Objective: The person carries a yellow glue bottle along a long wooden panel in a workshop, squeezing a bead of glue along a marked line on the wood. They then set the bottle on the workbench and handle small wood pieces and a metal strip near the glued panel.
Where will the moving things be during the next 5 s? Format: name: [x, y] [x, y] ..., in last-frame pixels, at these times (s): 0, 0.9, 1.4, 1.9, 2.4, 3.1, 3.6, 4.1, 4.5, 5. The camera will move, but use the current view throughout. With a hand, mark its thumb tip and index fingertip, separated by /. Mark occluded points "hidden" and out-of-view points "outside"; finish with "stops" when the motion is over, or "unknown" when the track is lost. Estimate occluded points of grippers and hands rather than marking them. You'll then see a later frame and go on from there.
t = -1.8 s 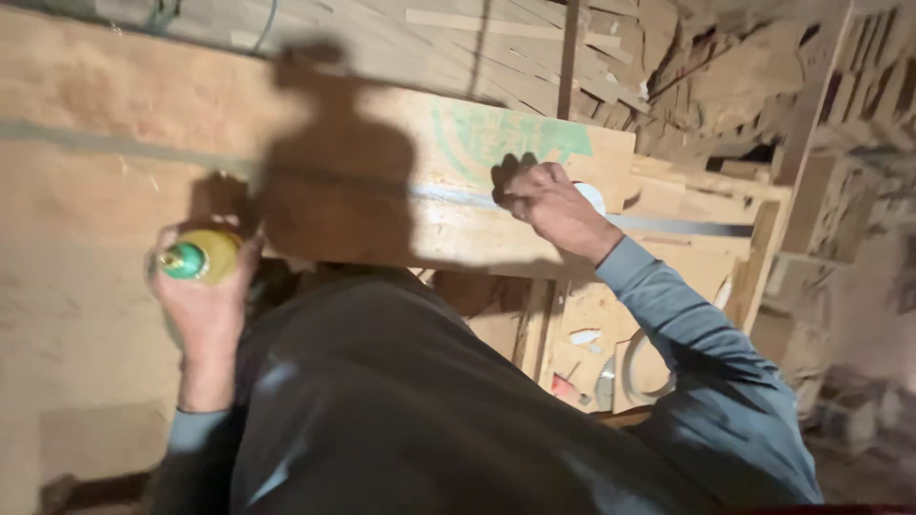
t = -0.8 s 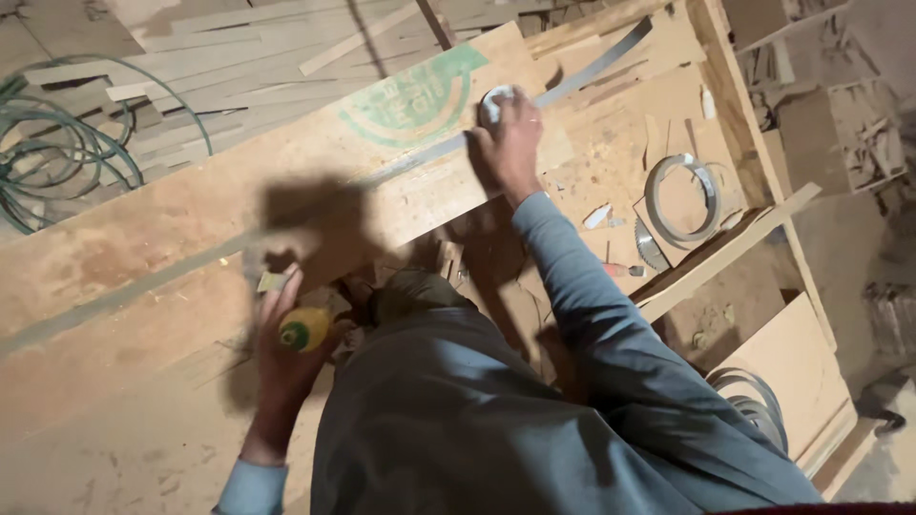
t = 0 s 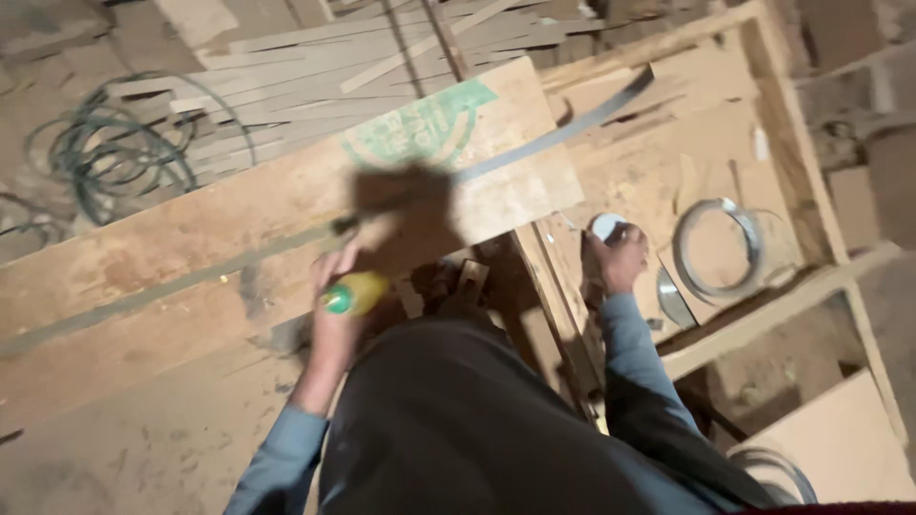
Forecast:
yellow glue bottle with green cap: [355, 293] [475, 165] [397, 177] [411, 176] [440, 160] [496, 139] [531, 127] [556, 113] [602, 92] [639, 76]
small flat glue spreader: hidden [259, 202] [198, 243] [188, 250] [212, 242] [243, 227] [263, 213] [279, 210] stops
left hand: [390, 293]/[359, 237] [302, 231]/[278, 194] [231, 258]/[214, 235] [222, 261]/[206, 239] [247, 256]/[231, 235] [274, 241]/[260, 217] [293, 232]/[281, 206] [306, 228]/[296, 201] [306, 225]/[297, 198] [297, 227]/[288, 200]
right hand: [591, 233]/[625, 225] [472, 174]/[501, 132] [398, 194]/[400, 144] [413, 188]/[413, 140] [438, 175]/[439, 128] [490, 153]/[498, 104] [525, 143]/[533, 95] [551, 129]/[551, 82] [601, 113]/[594, 61] [631, 97]/[632, 44]

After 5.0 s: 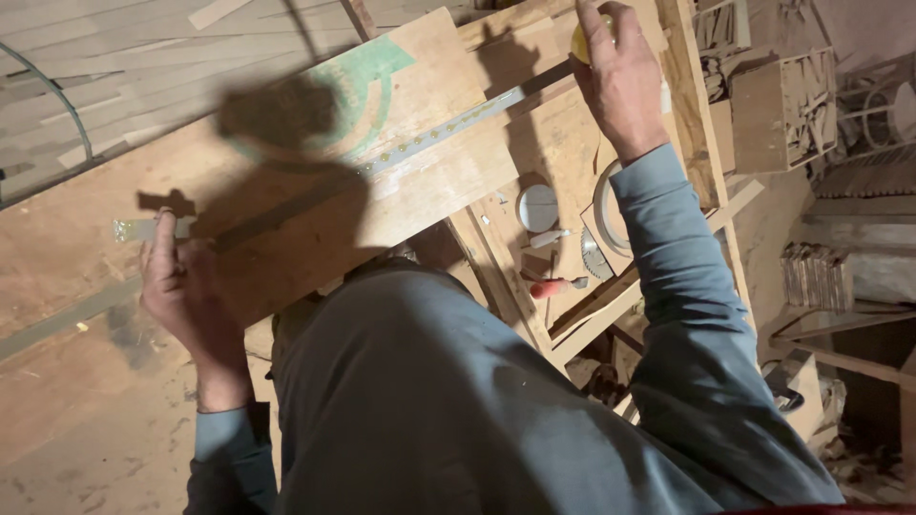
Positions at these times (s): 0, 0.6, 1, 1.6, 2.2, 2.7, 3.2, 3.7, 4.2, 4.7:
yellow glue bottle with green cap: [584, 42] [582, 48] [575, 53] [612, 142] [567, 140] [585, 117] stops
small flat glue spreader: [150, 229] [140, 226] [145, 220] [197, 201] [317, 190] [355, 221] [363, 248] [342, 172] [370, 165] [378, 155]
left hand: [191, 249]/[170, 215] [188, 243]/[165, 210] [192, 240]/[170, 206] [215, 224]/[219, 201] [328, 209]/[315, 213] [365, 222]/[362, 223] [354, 243]/[347, 239] [326, 347]/[322, 352] [364, 462]/[326, 411] [375, 428]/[330, 381]
right hand: [573, 63]/[579, 4] [580, 72]/[577, 20] [588, 77]/[592, 30] [635, 128]/[617, 121] [574, 143]/[557, 132] [465, 203]/[462, 200] [372, 243]/[385, 235] [362, 181]/[346, 172] [380, 172]/[350, 176] [394, 161]/[364, 167]

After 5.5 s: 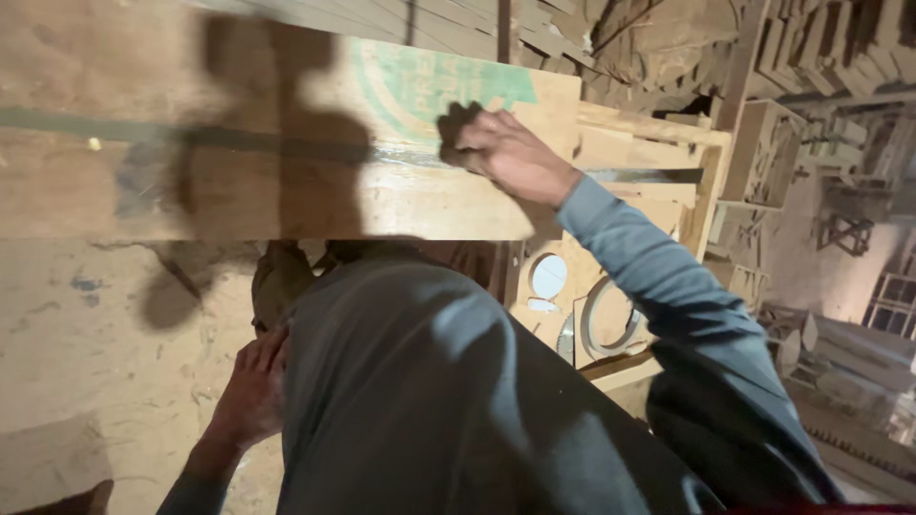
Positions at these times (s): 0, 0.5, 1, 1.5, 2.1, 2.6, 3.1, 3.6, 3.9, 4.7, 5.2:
small flat glue spreader: [462, 153] [513, 158] [517, 159] [530, 167] [567, 180] [566, 184] [568, 187] [564, 188] [567, 185] [568, 186] [513, 164]
long gray edging strip: [349, 152] [349, 152] [349, 152] [349, 152] [349, 152] [349, 152] [519, 179] [479, 186] [458, 186] [434, 200] [426, 200]
left hand: [305, 400]/[295, 329] [297, 390]/[298, 326] [290, 389]/[296, 328] [288, 390]/[294, 332] [292, 324]/[301, 294] [616, 165]/[622, 147] [639, 184]/[643, 173] [642, 180]/[640, 173] [646, 183]/[636, 182] [662, 196]/[644, 191] [668, 203]/[651, 198]
right hand: [479, 170]/[448, 159] [528, 178]/[498, 165] [529, 176]/[498, 163] [538, 188]/[511, 171] [573, 202]/[565, 181] [556, 212]/[564, 185] [559, 217]/[571, 188] [551, 219]/[569, 186] [555, 216]/[570, 185] [567, 199]/[576, 191] [517, 176]/[523, 165]

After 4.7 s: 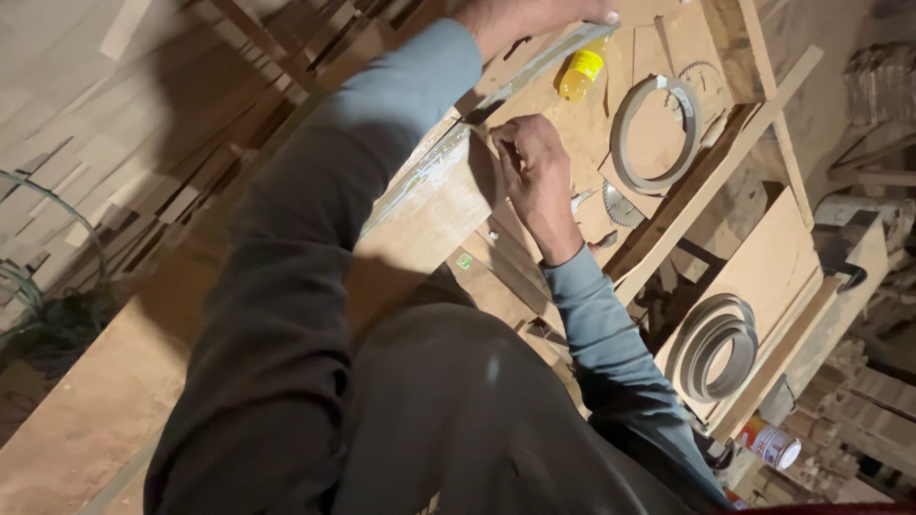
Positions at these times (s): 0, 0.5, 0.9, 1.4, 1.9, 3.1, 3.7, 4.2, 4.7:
small flat glue spreader: [487, 133] [413, 189] [436, 148] [495, 89] [540, 52] [458, 147] [495, 90] [539, 44] [585, 12]
left hand: [608, 18]/[585, 17] [619, 29]/[597, 26] [617, 27]/[597, 23] [602, 21]/[588, 19] [591, 9]/[579, 7] [580, 11]/[578, 13] [594, 6]/[586, 7] outside/[560, 2] outside/[558, 13]
right hand: [498, 145]/[498, 133] [426, 194]/[422, 179] [439, 158]/[445, 148] [502, 100]/[503, 81] [560, 54]/[569, 43] [475, 155]/[475, 142] [476, 125]/[480, 110] [548, 51]/[553, 36] [591, 16]/[598, 3]

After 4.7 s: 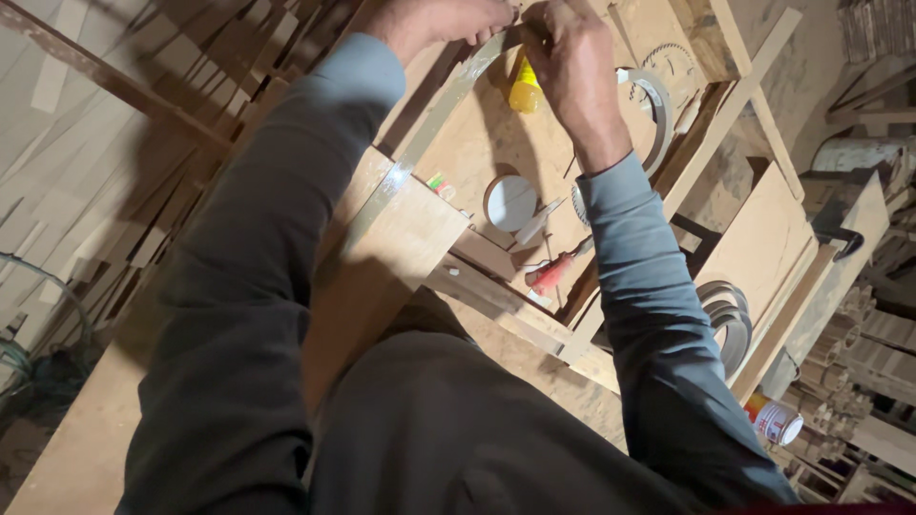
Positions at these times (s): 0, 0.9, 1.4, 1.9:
small flat glue spreader: [515, 34] [504, 45] [525, 30] [537, 132]
long gray edging strip: [369, 212] [372, 206] [368, 206] [344, 244]
left hand: [505, 10]/[496, 26] [511, 11]/[510, 26] outside/[504, 26] outside
right hand: [522, 37]/[527, 24] [507, 49]/[520, 38] [542, 26]/[551, 18] [559, 130]/[557, 125]

